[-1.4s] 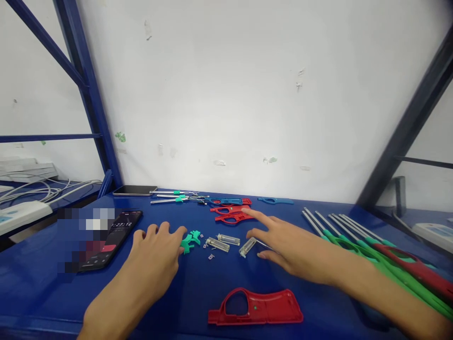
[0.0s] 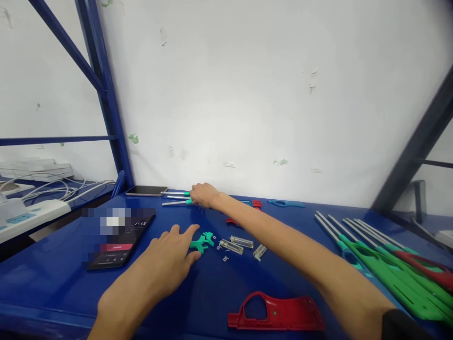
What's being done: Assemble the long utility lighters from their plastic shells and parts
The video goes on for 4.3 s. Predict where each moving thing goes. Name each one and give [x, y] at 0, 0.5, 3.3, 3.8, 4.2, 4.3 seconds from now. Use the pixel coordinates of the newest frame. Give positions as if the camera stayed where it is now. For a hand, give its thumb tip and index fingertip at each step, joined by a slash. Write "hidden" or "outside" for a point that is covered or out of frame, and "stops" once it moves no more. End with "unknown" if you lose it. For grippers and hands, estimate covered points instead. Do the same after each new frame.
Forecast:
red plastic lighter shell half: [276, 314] [276, 314] [276, 314] [276, 314] [256, 268] [256, 266]
red plastic lighter shell half: [233, 222] [233, 222] [245, 219] [288, 323] [272, 297] [279, 316]
metal lighter tube with green collar and wires: [189, 202] [202, 177] hidden hidden hidden [218, 289]
left hand: [193, 248]/[196, 225] [191, 210]/[195, 184] unknown
right hand: [191, 206]/[189, 198] [207, 184]/[208, 181] [251, 223]/[248, 214] [315, 328]/[282, 295] [285, 308]/[276, 304] [290, 331]/[283, 319]

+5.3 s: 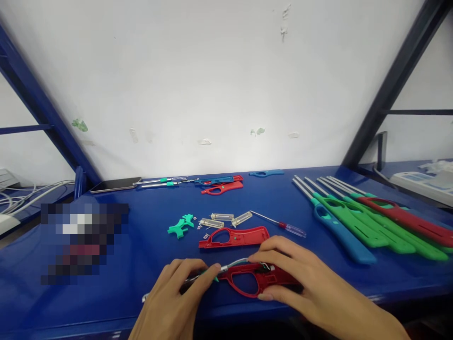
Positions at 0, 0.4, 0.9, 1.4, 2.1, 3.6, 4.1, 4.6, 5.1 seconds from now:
red plastic lighter shell half: [260, 278] [262, 277] [261, 277] [261, 277] [259, 276] [263, 285] [261, 288] [262, 287] [261, 283]
metal lighter tube with green collar and wires: [211, 276] [212, 278] [210, 278] [206, 276] [205, 275] [182, 281] [178, 288] [180, 282] [181, 277]
left hand: [192, 284]/[222, 267] [189, 285]/[222, 270] [179, 289]/[224, 269] [171, 291]/[222, 268] [174, 286]/[222, 269] [236, 265]/[247, 274] [236, 270]/[251, 279] [239, 271]/[250, 275] [235, 266]/[251, 264]
right hand: [259, 293]/[246, 267] [259, 290]/[246, 266] [259, 289]/[245, 267] [260, 288]/[246, 266] [262, 274]/[245, 253] [272, 274]/[271, 279] [273, 282]/[271, 286] [272, 280]/[272, 282] [274, 277]/[270, 285]

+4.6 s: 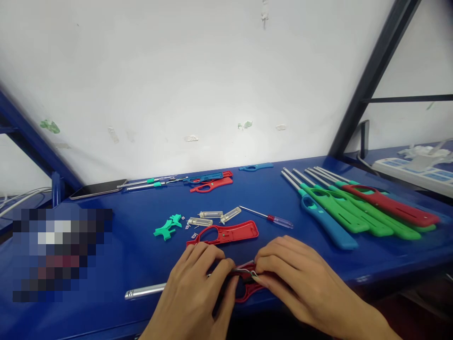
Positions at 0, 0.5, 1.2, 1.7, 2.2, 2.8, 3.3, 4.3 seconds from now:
metal lighter tube with green collar and wires: [163, 288] [164, 282] [191, 276] [192, 275] [194, 275] [167, 275] [166, 277] [165, 279]
green plastic trigger: [163, 231] [163, 231] [167, 235] [231, 273] [234, 280] [238, 274] [240, 274] [240, 278]
left hand: [226, 270]/[237, 273] [221, 265]/[237, 262] [165, 236]/[168, 228] [213, 271]/[238, 271] [213, 271]/[237, 270] [221, 276]/[237, 273] [216, 272]/[236, 272] [216, 271]/[239, 272]

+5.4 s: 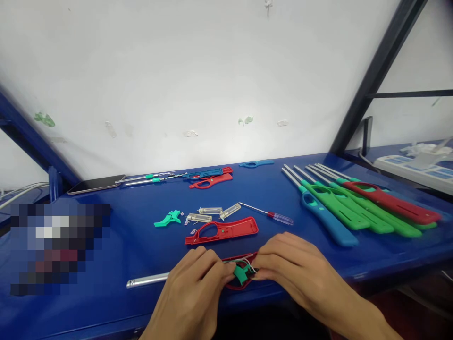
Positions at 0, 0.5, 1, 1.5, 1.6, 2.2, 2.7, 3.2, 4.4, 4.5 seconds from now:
red plastic lighter shell half: [250, 270] [250, 268] [252, 265] [251, 264] [251, 264] [253, 262] [249, 257] [249, 257] [248, 262] [248, 261]
green plastic trigger: [241, 274] [241, 273] [241, 274] [240, 274] [240, 274] [241, 275] [239, 267] [239, 264] stops
left hand: [217, 269]/[233, 281] [218, 268]/[235, 273] [221, 266]/[234, 272] [223, 266]/[234, 272] [224, 265]/[235, 272] [226, 263]/[237, 273] [211, 262]/[238, 260] [211, 259]/[235, 256] [230, 272]/[240, 262] [231, 273]/[240, 263]
right hand: [256, 275]/[256, 274] [260, 272]/[253, 274] [265, 271]/[257, 281] [261, 275]/[254, 281] [259, 277]/[255, 279] [262, 271]/[258, 281] [258, 266]/[252, 270] [258, 264]/[250, 267] [254, 269]/[246, 267] [254, 271]/[246, 270]

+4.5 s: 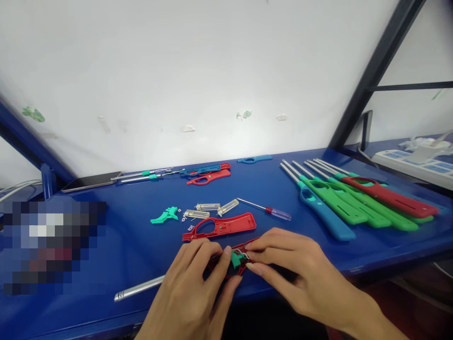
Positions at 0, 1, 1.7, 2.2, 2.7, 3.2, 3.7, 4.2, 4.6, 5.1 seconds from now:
metal lighter tube with green collar and wires: [159, 281] [204, 260] [184, 270] stops
clear plastic fuel tank: [197, 214] [197, 214] [197, 214] [193, 215] [202, 203] [229, 196] [208, 201] [206, 202] [203, 202] [202, 208]
small metal clip: [183, 219] [183, 219] [183, 219] [180, 213] [176, 204] [170, 190] [181, 186] [189, 191] [186, 198] [185, 206]
left hand: [228, 269]/[236, 259] [190, 260]/[205, 268] [165, 222]/[175, 222] [175, 218]/[179, 222] [173, 212]/[178, 221] [171, 190]/[177, 181] [183, 189]/[186, 192] [181, 193]/[189, 194] [174, 197]/[156, 225] [171, 204]/[151, 252]
right hand: [250, 267]/[242, 266] [246, 270]/[235, 252] [234, 216]/[225, 214] [198, 216]/[203, 212] [205, 202]/[208, 200] [234, 203]/[227, 206] [210, 205]/[211, 216] [208, 206]/[203, 215] [212, 211]/[202, 224] [214, 215]/[210, 231]

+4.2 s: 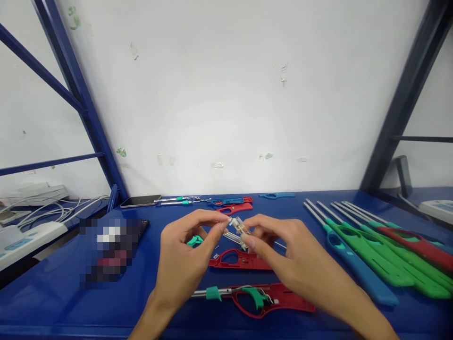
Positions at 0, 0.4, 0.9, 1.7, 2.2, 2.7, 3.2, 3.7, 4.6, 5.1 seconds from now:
metal lighter tube with green collar and wires: [213, 294] [213, 294] [213, 294] [213, 294] [193, 292] [204, 292] [204, 288] [204, 290] [182, 287] [182, 287]
clear plastic fuel tank: [241, 231] [239, 231] [238, 236] [290, 245] [292, 267] [286, 271] [285, 270] [285, 268] [278, 276] [278, 276]
small metal clip: [229, 221] [228, 226] [228, 232] hidden hidden hidden hidden hidden hidden hidden
left hand: [223, 222]/[228, 223] [218, 224]/[209, 243] [215, 229]/[205, 262] [251, 263]/[260, 274] [261, 284]/[263, 294] [250, 284]/[258, 285] [248, 278]/[256, 281] [248, 280]/[256, 283] [252, 269]/[259, 286] [253, 269]/[260, 286]
right hand: [242, 234]/[237, 242] [245, 239]/[236, 250] [246, 244]/[241, 258] [292, 249]/[298, 261] [301, 270]/[313, 286] [300, 274]/[308, 288] [299, 274]/[304, 286] [299, 273]/[306, 287] [290, 274]/[287, 289] [290, 276]/[290, 291]

